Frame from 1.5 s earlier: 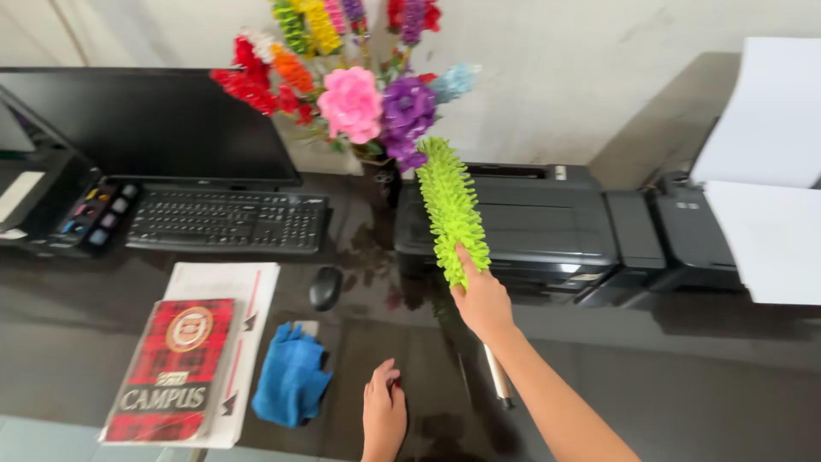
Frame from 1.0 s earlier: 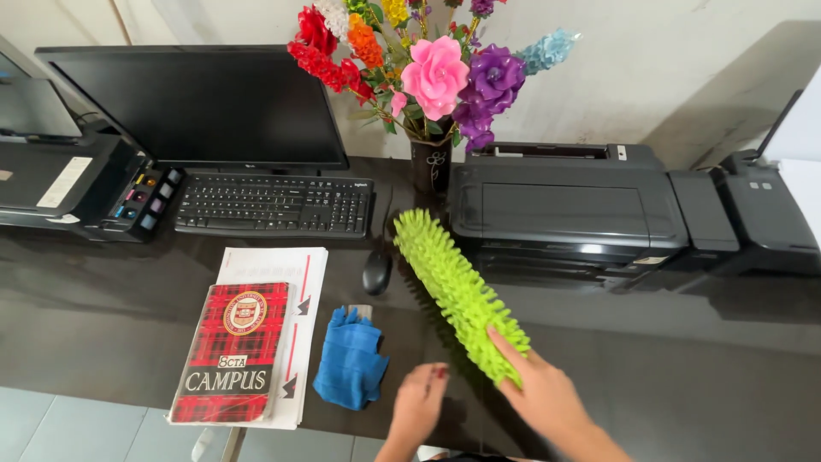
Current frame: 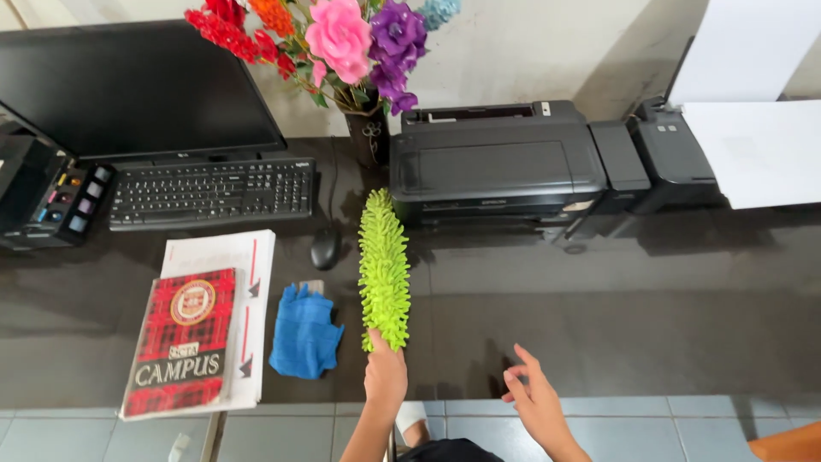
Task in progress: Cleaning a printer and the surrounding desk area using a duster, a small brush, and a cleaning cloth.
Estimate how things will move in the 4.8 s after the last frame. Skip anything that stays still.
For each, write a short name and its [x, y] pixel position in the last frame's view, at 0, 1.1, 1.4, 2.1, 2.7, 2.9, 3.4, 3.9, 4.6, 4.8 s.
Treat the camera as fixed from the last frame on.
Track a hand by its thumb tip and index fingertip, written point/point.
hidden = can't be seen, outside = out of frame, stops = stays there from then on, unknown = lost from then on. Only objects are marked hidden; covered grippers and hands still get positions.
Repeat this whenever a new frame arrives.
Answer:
green microfiber duster: [384, 273] [642, 324] [713, 425] [701, 317] [597, 321] [581, 294] [562, 283] [560, 275] [527, 266] [593, 284]
left hand: [399, 352]/[370, 331] [592, 392]/[586, 363] outside/[621, 441] [640, 438]/[621, 380] [480, 241]/[484, 236] [448, 250]/[444, 235] [435, 185]/[397, 168] [436, 184]/[399, 166] [435, 185]/[398, 169] [414, 217]/[412, 218]
right hand: [509, 378]/[516, 351] outside outside [646, 405]/[641, 378] [610, 401]/[639, 366] [599, 376]/[612, 338] [600, 354]/[603, 315] [616, 338]/[614, 294] [594, 317]/[577, 276] [647, 355]/[646, 315]

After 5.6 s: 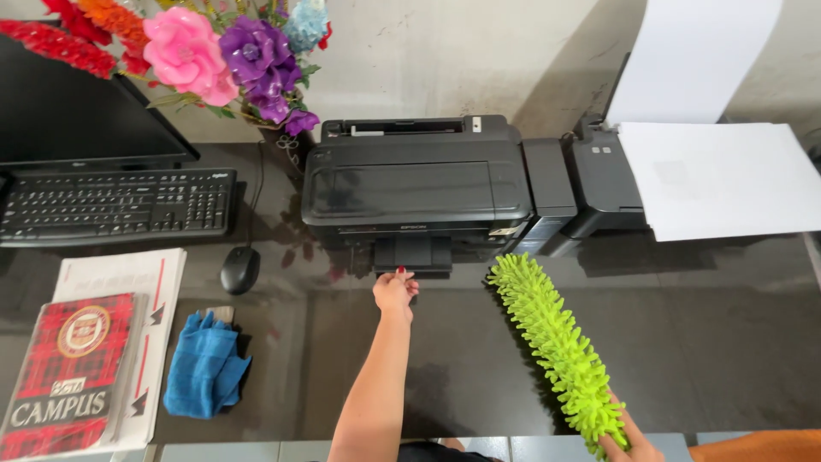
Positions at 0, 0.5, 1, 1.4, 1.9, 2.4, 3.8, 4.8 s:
green microfiber duster: [559, 346] [492, 306] [420, 285] [491, 297] [519, 287] [464, 277] [574, 329] [593, 318]
black printer output tray: [412, 255] [404, 272] [398, 278] [396, 275] [396, 275] [396, 275] [419, 260] [420, 247]
left hand: [400, 270]/[402, 273] [403, 286]/[403, 290] [397, 294]/[399, 293] [376, 305]/[380, 292] [376, 310]/[379, 301] [374, 310]/[380, 303] [403, 271]/[402, 277] [405, 248]/[404, 256]
right hand: [602, 440]/[613, 397] [549, 377]/[541, 328] [491, 321]/[473, 290] [562, 357]/[553, 313] [592, 334]/[575, 295] [537, 314]/[518, 281] [638, 412]/[639, 369] [657, 393]/[661, 363]

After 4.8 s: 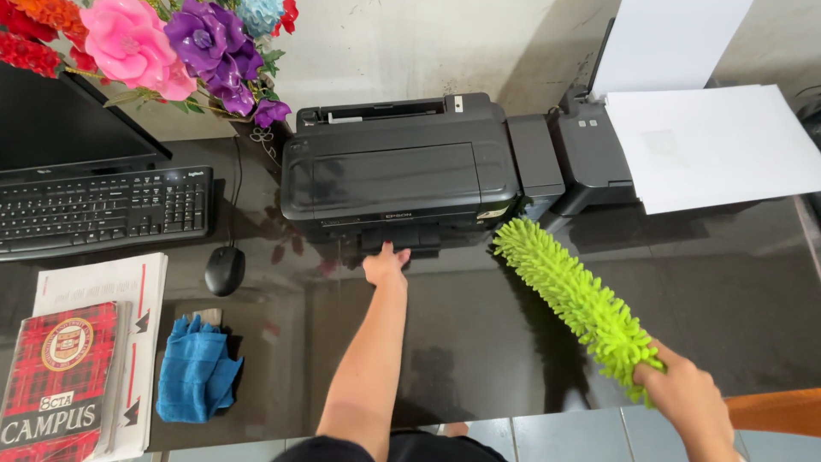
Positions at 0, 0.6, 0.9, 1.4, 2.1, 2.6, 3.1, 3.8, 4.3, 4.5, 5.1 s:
green microfiber duster: [577, 305] [570, 305] [485, 298] [394, 343] outside [493, 269] [517, 279] [488, 269] stops
blue cleaning cloth: [198, 370] [198, 370] [198, 370] [198, 370] [198, 370] [198, 370] [196, 356] [275, 360] stops
small wooden-handled brush: [208, 317] [208, 317] [208, 317] [208, 317] [208, 317] [208, 317] [208, 317] [183, 336] [241, 285] [294, 243] [326, 108]
left hand: [385, 243]/[385, 251] [394, 238]/[393, 230] [363, 247]/[371, 236] [269, 389]/[272, 367] outside outside [221, 349]/[166, 332] [186, 360]/[167, 355] [233, 317]/[238, 312] [281, 269]/[299, 256] [309, 267]/[290, 249]
right hand: [643, 378]/[647, 347] [611, 383]/[618, 344] [539, 365]/[536, 326] [491, 361]/[457, 331] outside/[396, 455] [570, 332]/[575, 295] [480, 307]/[484, 267] [317, 339]/[300, 316] [274, 326]/[241, 294] [293, 263]/[272, 241] [312, 97]/[312, 104]

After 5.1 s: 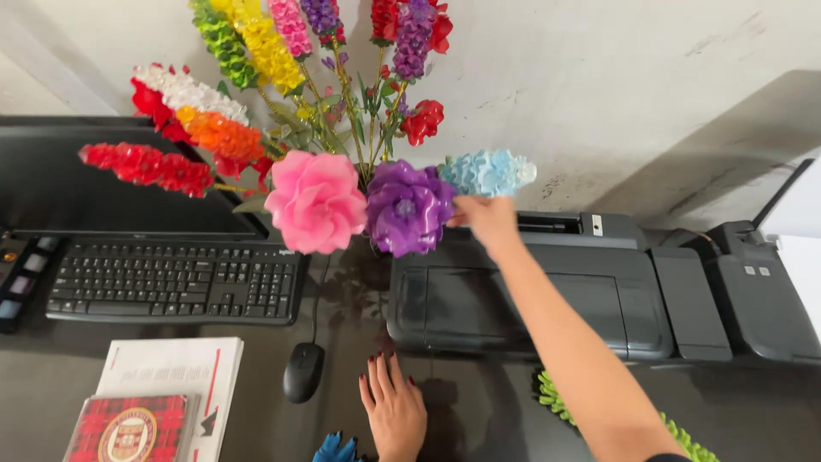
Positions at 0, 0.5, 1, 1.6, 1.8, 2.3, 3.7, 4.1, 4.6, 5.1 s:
small wooden-handled brush: [464, 212] [484, 188] [480, 194] [476, 202] [515, 212] [543, 210] [702, 219] [714, 195] [693, 208] [668, 205]
right hand: [455, 202]/[452, 208] [463, 212]/[461, 209] [451, 217]/[451, 213] [483, 198]/[475, 196] [513, 213]/[521, 213] [541, 211]/[554, 211] [704, 221]/[701, 220] [711, 199]/[710, 193] [699, 207]/[696, 199] [677, 207]/[669, 197]

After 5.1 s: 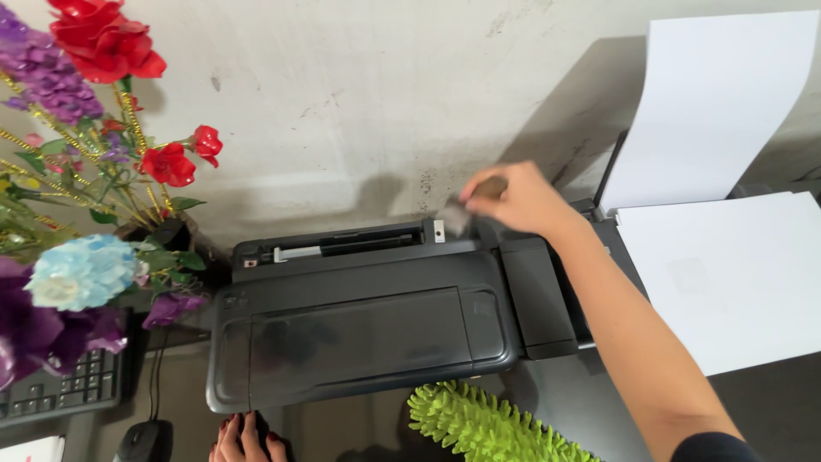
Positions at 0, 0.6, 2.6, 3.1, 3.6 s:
small wooden-handled brush: [472, 203] [398, 174] [514, 217] [533, 277] [564, 372]
right hand: [473, 207]/[464, 196] [394, 181]/[393, 179] [512, 219]/[511, 214] [525, 284]/[523, 284] [565, 375]/[557, 374]

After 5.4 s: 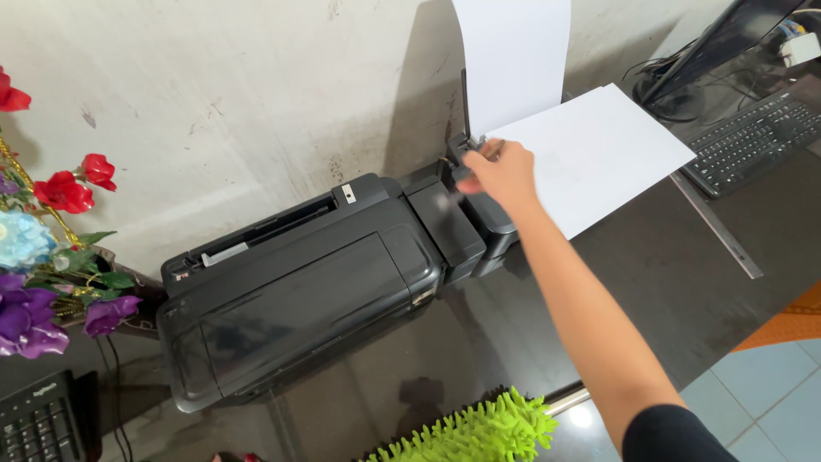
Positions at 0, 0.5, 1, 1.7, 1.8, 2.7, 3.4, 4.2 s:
small wooden-handled brush: [467, 177] [444, 185] [476, 252] [458, 254] [444, 238] [358, 305] [227, 322] [148, 343]
right hand: [469, 166]/[472, 175] [432, 176]/[438, 184] [467, 251]/[479, 264] [456, 249]/[455, 256] [440, 230]/[435, 236] [351, 301]/[368, 310] [231, 335]/[220, 327] [156, 356]/[138, 353]

